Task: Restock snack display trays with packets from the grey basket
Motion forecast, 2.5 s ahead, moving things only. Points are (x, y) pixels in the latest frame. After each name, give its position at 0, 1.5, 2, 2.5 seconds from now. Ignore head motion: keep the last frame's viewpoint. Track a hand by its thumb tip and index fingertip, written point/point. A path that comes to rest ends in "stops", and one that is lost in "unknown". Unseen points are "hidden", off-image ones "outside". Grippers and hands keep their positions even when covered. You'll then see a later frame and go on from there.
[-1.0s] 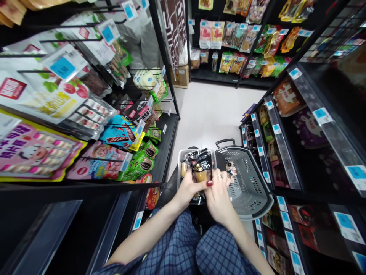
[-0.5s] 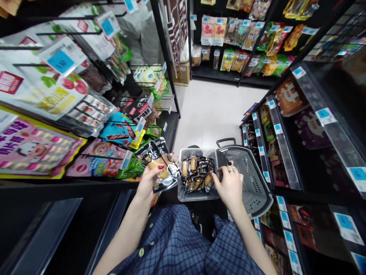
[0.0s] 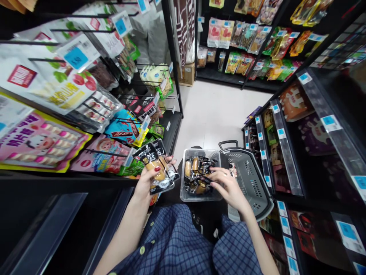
bunch of black snack packets: (156, 167) (196, 192) (165, 170) hidden
left hand: (162, 166)/(166, 156) (204, 193)/(205, 168) (166, 173)/(176, 160) unknown
right hand: (212, 180)/(211, 182) (207, 165)/(205, 168) (212, 168)/(218, 173) (214, 170)/(215, 173)

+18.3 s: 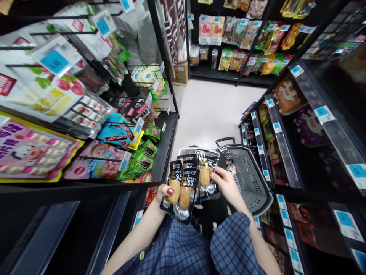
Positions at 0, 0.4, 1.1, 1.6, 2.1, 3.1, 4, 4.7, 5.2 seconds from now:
bunch of black snack packets: hidden (166, 185) (161, 184) (161, 184) (161, 184) (162, 184) (176, 184) (185, 175) (171, 170)
black snack packet: (206, 173) (251, 174) (259, 171) (230, 178) (237, 168) (261, 175) (231, 174) hidden hidden
black snack packet: hidden hidden hidden hidden hidden hidden hidden (201, 175) (229, 171)
right hand: (209, 173)/(209, 176) (242, 169)/(241, 180) (250, 165)/(252, 177) (236, 171)/(236, 182) (242, 170)/(243, 178) (250, 168)/(249, 180) (232, 167)/(231, 168) (199, 187)/(201, 177) (225, 178)/(231, 170)

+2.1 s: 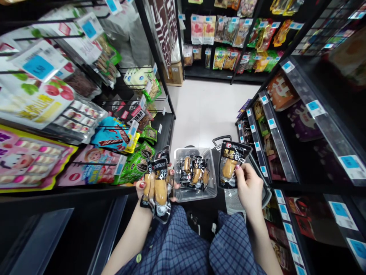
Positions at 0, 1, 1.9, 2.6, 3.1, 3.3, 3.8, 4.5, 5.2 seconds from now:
bunch of black snack packets: (156, 186) (157, 186) (171, 185) (181, 175) (165, 171) stops
black snack packet: (232, 165) (254, 171) (228, 172) hidden hidden hidden hidden hidden hidden
black snack packet: hidden hidden hidden (196, 175) (224, 169) (238, 173) (247, 173) (239, 170) (241, 171)
left hand: (145, 184)/(168, 161) (145, 183)/(168, 161) (166, 182)/(179, 175) (189, 176)/(186, 169) (173, 172)/(173, 165) (173, 172)/(173, 165) (176, 173)/(176, 166) stops
right hand: (237, 167)/(237, 175) (244, 165)/(243, 177) (229, 164)/(228, 166) (195, 186)/(197, 177) (220, 176)/(226, 168) (241, 177)/(231, 175) (247, 172)/(235, 175) (241, 169)/(232, 166) (242, 170)/(231, 169)

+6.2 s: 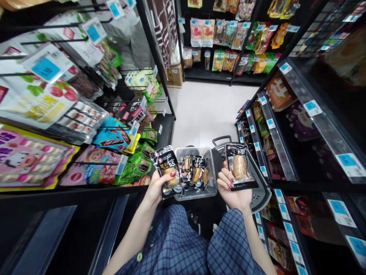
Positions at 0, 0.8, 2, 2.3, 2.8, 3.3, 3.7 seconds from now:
bunch of black snack packets: (167, 172) (167, 172) (173, 175) (182, 177) (185, 172) (171, 167) (170, 167)
black snack packet: (240, 167) (233, 169) (228, 174) hidden hidden hidden hidden
black snack packet: hidden hidden hidden hidden (197, 176) (240, 177) (232, 171)
left hand: (176, 173)/(176, 166) (176, 173)/(176, 166) (181, 177)/(180, 172) (190, 182)/(187, 173) (196, 179)/(192, 172) (180, 170)/(180, 168) (179, 170)/(180, 167)
right hand: (241, 167)/(232, 163) (235, 171)/(232, 166) (228, 170)/(228, 172) (223, 166)/(221, 167) (203, 177)/(206, 183) (240, 172)/(231, 180) (227, 167)/(229, 171)

